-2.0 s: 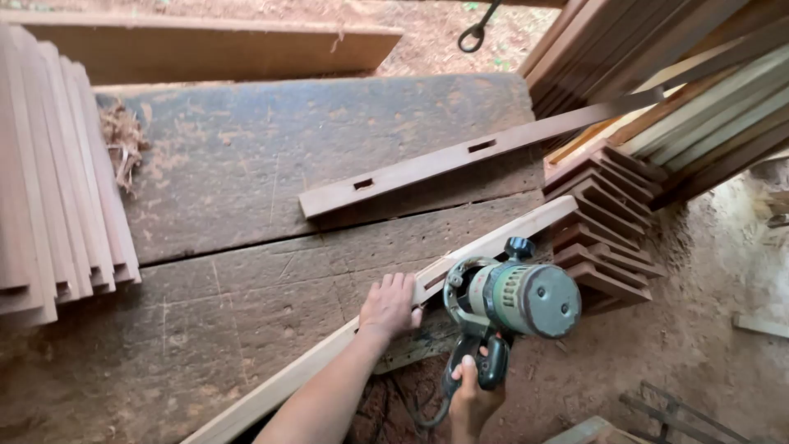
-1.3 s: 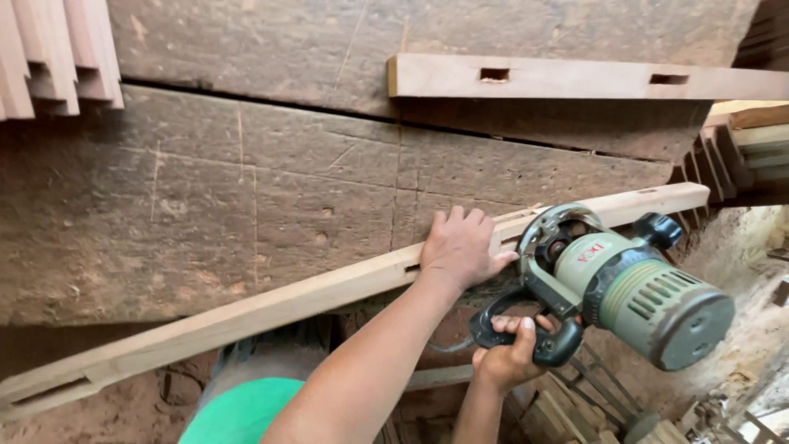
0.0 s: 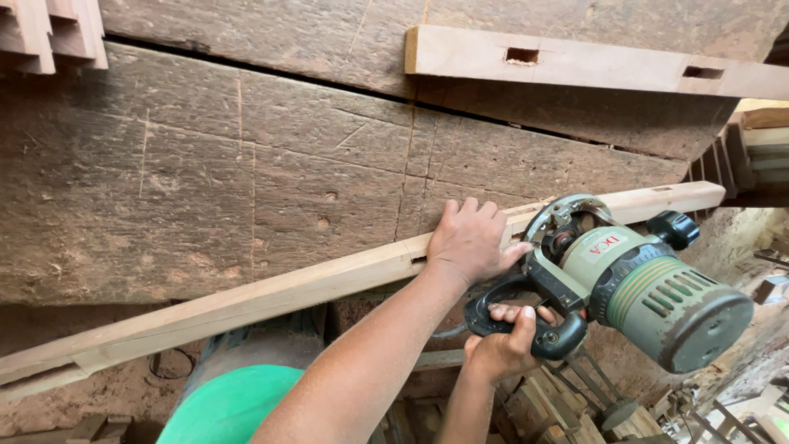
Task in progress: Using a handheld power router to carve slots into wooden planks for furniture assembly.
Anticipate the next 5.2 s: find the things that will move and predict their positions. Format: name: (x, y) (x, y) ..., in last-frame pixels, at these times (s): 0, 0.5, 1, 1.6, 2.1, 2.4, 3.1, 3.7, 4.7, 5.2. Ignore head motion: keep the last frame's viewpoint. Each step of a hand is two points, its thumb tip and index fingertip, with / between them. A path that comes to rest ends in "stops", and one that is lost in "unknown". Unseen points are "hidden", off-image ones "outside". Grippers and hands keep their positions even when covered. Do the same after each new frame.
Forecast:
green handheld power router: (629, 281) (649, 275) (683, 268) (714, 261) (743, 247) (757, 239) (787, 228) outside hidden hidden
long pale slotted wooden plank: (407, 259) (403, 270) (404, 274) (404, 274) (407, 273) (409, 272) (414, 268) (413, 265) (405, 252) (410, 275)
left hand: (529, 243)/(490, 223) (488, 258)/(485, 231) (488, 260)/(486, 235) (489, 266)/(488, 240) (492, 267)/(490, 238) (496, 265)/(492, 238) (501, 262)/(496, 236) (496, 266)/(494, 236) (464, 265)/(469, 230) (273, 311)/(245, 275)
right hand: (530, 310)/(547, 308) (560, 306)/(573, 305) (594, 295)/(608, 294) (629, 281)/(641, 284) (660, 269)/(670, 271) (679, 263)/(689, 266) (705, 251)/(716, 254) (722, 258)/(734, 261) unknown

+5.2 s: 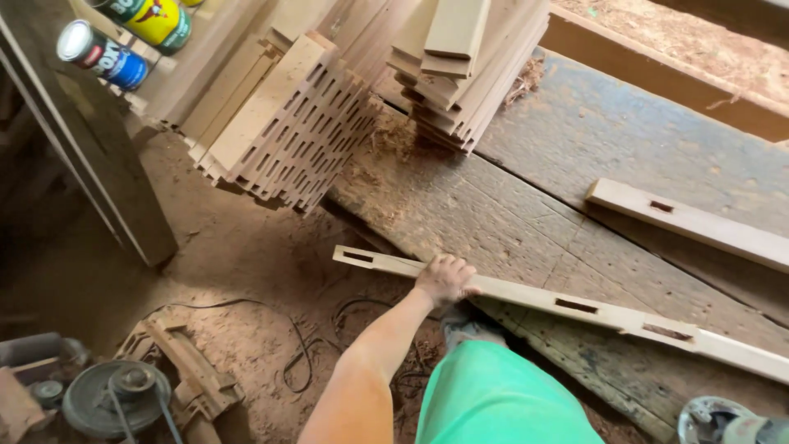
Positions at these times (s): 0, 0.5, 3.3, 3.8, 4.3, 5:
long pale slotted wooden plank: (576, 307) (581, 289) (524, 285) (540, 302) (549, 303) (530, 314)
left hand: (480, 291)/(472, 268) (503, 266)/(496, 246) outside outside outside outside

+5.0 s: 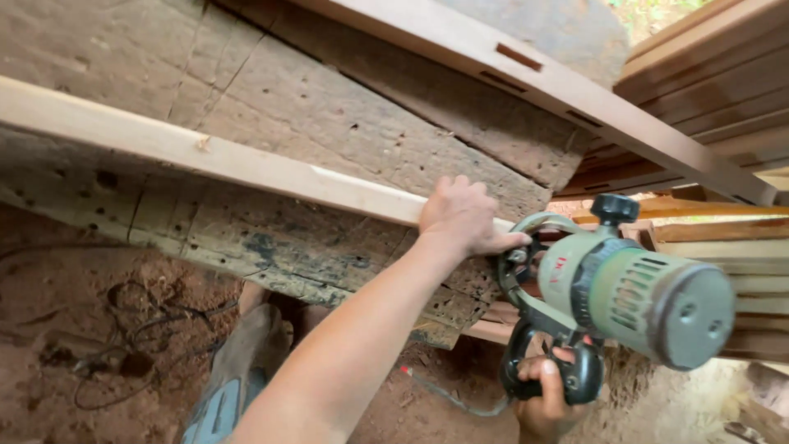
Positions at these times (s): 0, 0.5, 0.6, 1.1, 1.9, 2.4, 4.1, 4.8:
green handheld power router: (607, 290) (596, 280) (596, 279) (595, 273) (603, 262) (602, 247) (444, 344) (447, 330)
long pale slotted wooden plank: (142, 136) (167, 124) (170, 126) (171, 129) (164, 126) (147, 149) (174, 179) (160, 167)
left hand: (526, 240)/(479, 215) (518, 227)/(477, 214) (517, 226)/(477, 214) (514, 222)/(474, 216) (515, 214)/(475, 219) (512, 207)/(474, 220) (489, 266)/(479, 235) (347, 224)/(344, 190)
right hand: (548, 364)/(558, 350) (544, 353)/(550, 345) (543, 352)/(549, 344) (544, 347)/(548, 338) (557, 337)/(564, 325) (570, 330)/(573, 318) (394, 420)/(401, 409) (390, 400)/(392, 395)

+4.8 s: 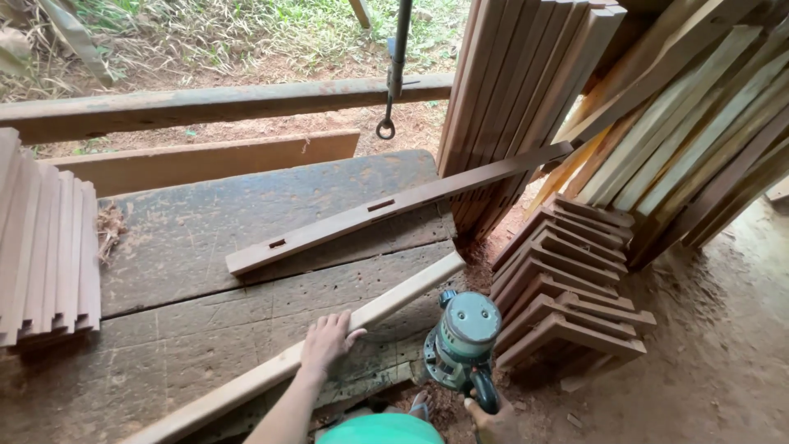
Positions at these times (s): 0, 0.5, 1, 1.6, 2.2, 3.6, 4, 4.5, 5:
green handheld power router: (462, 337) (464, 336) (468, 339) (467, 339) (469, 339) (487, 265) (475, 255) (470, 254) (466, 253)
long pale slotted wooden plank: (256, 382) (228, 394) (199, 392) (198, 397) (211, 383) (222, 421) (224, 421) (234, 410) (232, 411)
left hand: (362, 329)/(348, 317) (377, 309)/(377, 305) (412, 255)/(414, 272) (383, 313)/(375, 299) (382, 302)/(376, 302) (437, 292)/(415, 284) (442, 283)/(417, 278) (439, 280)/(417, 281) (434, 277)/(416, 278)
right hand: (471, 404)/(471, 402) (476, 403)/(479, 400) (487, 417)/(488, 406) (476, 406)/(478, 396) (482, 406)/(484, 398) (498, 320)/(497, 312) (492, 312)/(491, 305) (487, 307)/(485, 302) (482, 307)/(480, 300)

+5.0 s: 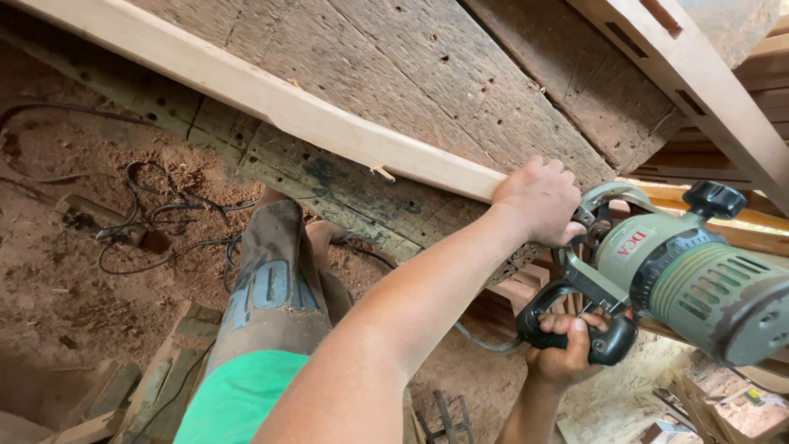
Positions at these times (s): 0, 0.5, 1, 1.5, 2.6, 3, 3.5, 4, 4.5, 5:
green handheld power router: (666, 269) (671, 264) (669, 257) (642, 300) hidden hidden (477, 313) (567, 353) (590, 322) (603, 306)
long pale slotted wooden plank: (203, 69) (193, 65) (200, 42) (192, 34) (281, 71) (304, 58) (230, 55) (205, 27) (198, 31) (209, 35)
left hand: (579, 230)/(555, 200) (582, 227)/(554, 201) (586, 226)/(554, 201) (621, 211)/(594, 184) (467, 197)/(453, 159) (452, 190)/(461, 151) (567, 235)/(523, 231) (547, 221)/(503, 221) (549, 261)/(500, 216) (542, 247)/(503, 210)
right hand: (580, 325)/(591, 320) (589, 322)/(600, 316) (596, 322)/(608, 314) (560, 348)/(576, 341) unknown

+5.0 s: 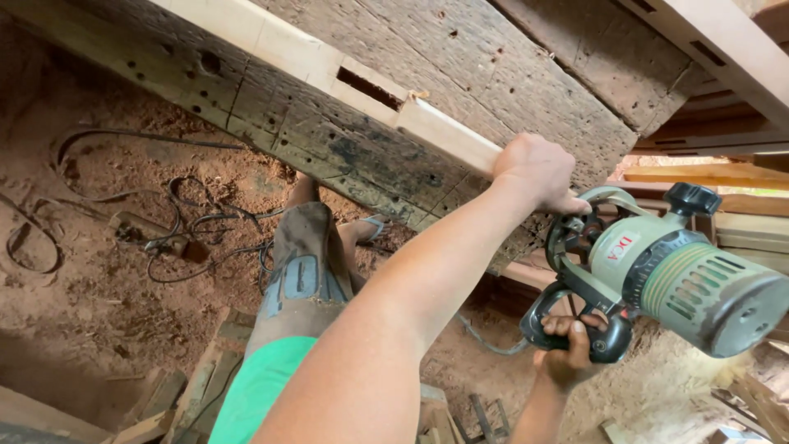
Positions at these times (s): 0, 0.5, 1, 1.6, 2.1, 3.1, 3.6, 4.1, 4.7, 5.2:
green handheld power router: (653, 269) (661, 262) (667, 255) (652, 278) (556, 305) (498, 288) (499, 293) (580, 297) (667, 246) (669, 228)
long pale slotted wooden plank: (253, 31) (256, 35) (256, 23) (262, 19) (289, 17) (243, 39) (250, 26) (241, 6) outside (226, 7)
left hand: (585, 211)/(541, 180) (592, 205)/(537, 186) (595, 203)/(541, 189) (609, 206)/(543, 184) (639, 196)/(573, 198) (444, 138)/(409, 103) (571, 177)/(548, 173) (606, 172)/(577, 167) (613, 193)/(558, 163) (601, 173)/(555, 165)
right hand: (578, 325)/(588, 321) (588, 317)/(596, 314) (601, 319)/(609, 312) (571, 324)/(587, 322) (481, 354)/(493, 345) (425, 327)/(435, 325) (431, 334)/(444, 330) (528, 360)/(536, 349) (596, 306)/(604, 299) (598, 289)/(602, 281)

